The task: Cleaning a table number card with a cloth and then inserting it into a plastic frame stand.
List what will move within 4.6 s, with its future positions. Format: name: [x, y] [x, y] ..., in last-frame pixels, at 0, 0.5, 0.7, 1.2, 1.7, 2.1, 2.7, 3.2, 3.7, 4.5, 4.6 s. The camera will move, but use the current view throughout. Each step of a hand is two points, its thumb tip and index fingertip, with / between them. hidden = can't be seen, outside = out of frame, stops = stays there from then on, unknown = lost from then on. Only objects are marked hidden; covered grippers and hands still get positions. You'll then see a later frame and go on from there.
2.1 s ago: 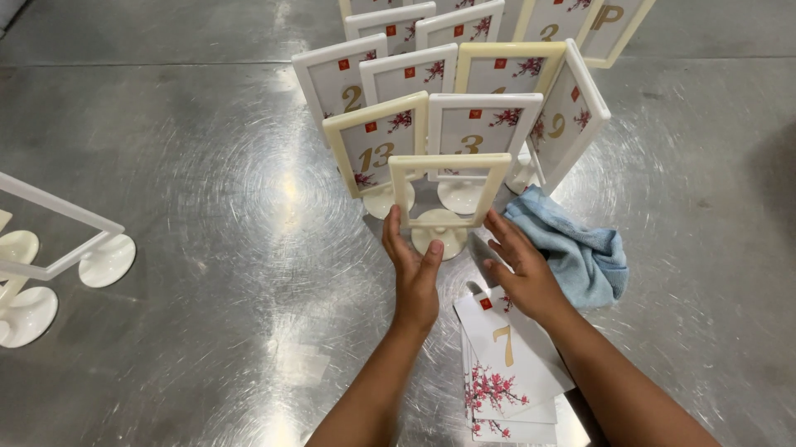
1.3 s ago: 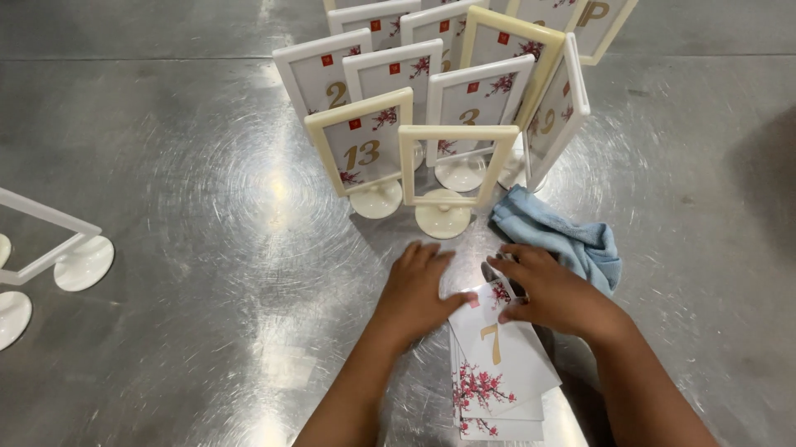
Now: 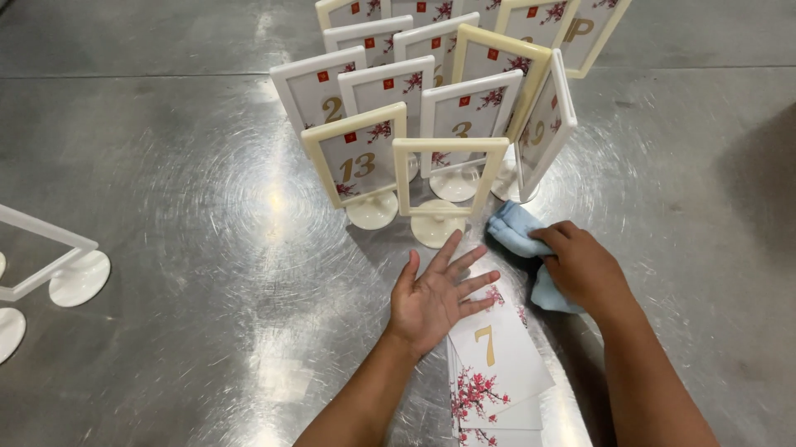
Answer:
light blue cloth: [532, 248] [447, 268] [497, 244] [451, 272] [432, 302] [444, 281] [436, 292] [476, 254] [496, 243] [440, 290] [466, 264]
clear plastic sheet: [450, 283] [446, 290] [466, 294] [441, 287] [432, 282] [416, 269] [427, 280] [455, 293] [460, 291] [432, 282] [434, 282]
left hand: [410, 251]/[459, 232] [411, 268]/[462, 240] [421, 275]/[475, 245] [405, 255]/[466, 237] [392, 250]/[440, 220] [368, 246]/[411, 213] [378, 253]/[439, 223] [417, 270]/[476, 245] [420, 274]/[470, 243] [393, 251]/[440, 225] [391, 253]/[440, 224]
right hand: [549, 259]/[535, 235] [470, 290]/[447, 272] [515, 273]/[496, 235] [471, 298]/[448, 276] [457, 318]/[432, 312] [470, 307]/[444, 296] [472, 305]/[444, 296] [500, 278]/[479, 254] [519, 270]/[498, 237] [469, 307]/[435, 296] [493, 286]/[462, 265]

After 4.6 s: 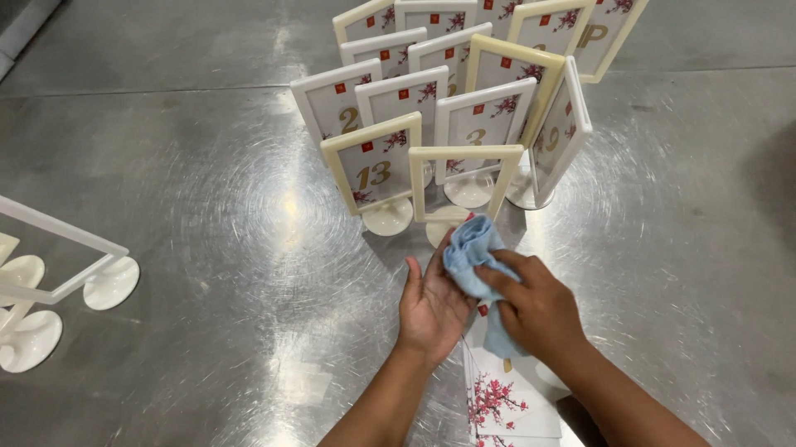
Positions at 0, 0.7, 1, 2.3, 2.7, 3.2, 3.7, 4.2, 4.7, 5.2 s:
light blue cloth: [480, 267] [445, 317] [492, 259] [453, 295] [531, 248] [575, 257] [575, 257] [529, 257] [460, 274] [468, 274]
clear plastic sheet: [448, 286] [430, 274] [449, 284] [446, 285] [453, 278] [479, 266] [459, 278] [453, 283] [436, 288] [443, 288]
left hand: [406, 256]/[454, 228] [386, 249]/[433, 219] [411, 257]/[459, 227] [408, 256]/[456, 227] [447, 262]/[457, 231] [464, 267]/[431, 233] [424, 264]/[450, 231] [405, 260]/[453, 231] [388, 257]/[442, 227] [400, 255]/[458, 238]
right hand: [507, 289]/[476, 269] [480, 325]/[447, 323] [516, 284]/[491, 259] [484, 310]/[457, 298] [543, 276]/[536, 253] [517, 271]/[517, 233] [505, 275]/[502, 251] [536, 258]/[533, 210] [488, 310]/[467, 261] [496, 298]/[470, 268]

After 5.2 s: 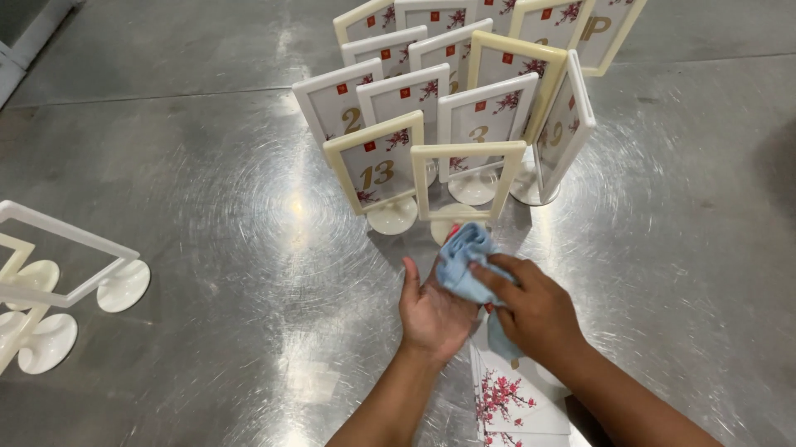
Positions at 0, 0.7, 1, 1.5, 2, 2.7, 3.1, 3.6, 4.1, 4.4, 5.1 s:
light blue cloth: [474, 273] [471, 287] [505, 253] [516, 247] [494, 258] [458, 306] [461, 294] [453, 306] [461, 300] [492, 261] [560, 245]
clear plastic sheet: [449, 288] [460, 296] [475, 298] [482, 298] [463, 298] [445, 288] [431, 280] [439, 283] [452, 291] [465, 297] [452, 272]
left hand: [405, 256]/[463, 238] [433, 265]/[489, 248] [440, 267]/[498, 251] [446, 271]/[494, 252] [428, 261]/[487, 241] [405, 254]/[455, 228] [384, 255]/[436, 222] [398, 253]/[450, 226] [425, 259]/[479, 235] [433, 263]/[489, 248] [456, 278]/[459, 232]
right hand: [503, 297]/[476, 267] [484, 311]/[467, 289] [525, 287]/[504, 245] [537, 278]/[514, 237] [517, 290]/[491, 253] [486, 322]/[449, 314] [491, 315]/[459, 299] [478, 328]/[445, 315] [484, 315]/[450, 309] [509, 297]/[485, 266] [530, 258]/[539, 234]

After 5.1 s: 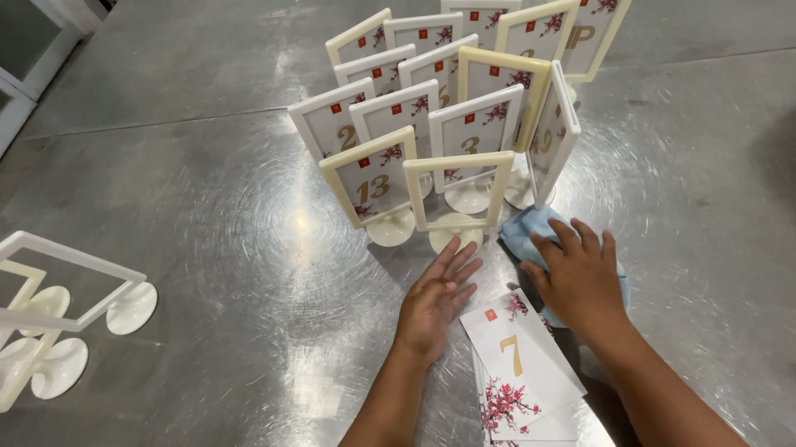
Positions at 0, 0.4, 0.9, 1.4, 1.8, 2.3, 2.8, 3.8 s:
light blue cloth: [550, 251] [563, 265] stops
empty cream plastic frame stand: [456, 196] [456, 196] [456, 196] [434, 214] [441, 238] [445, 237] [446, 242] [458, 244]
clear plastic sheet: [450, 281] [489, 276] [504, 252] [521, 252] [564, 233] [572, 228] [544, 227] [503, 235]
left hand: [455, 287]/[456, 241] [469, 279]/[474, 263] [432, 249]/[395, 215] [404, 249]/[400, 227] [392, 251]/[404, 236] [395, 251]/[409, 237] [400, 254]/[413, 240] [405, 256]/[415, 239]
right hand: [528, 264]/[536, 239] [511, 277]/[503, 261] [544, 247]/[541, 239] [551, 245]/[549, 237] [568, 223]/[579, 213] [562, 215]/[562, 216] [550, 223]/[540, 224] [555, 228]/[577, 213]

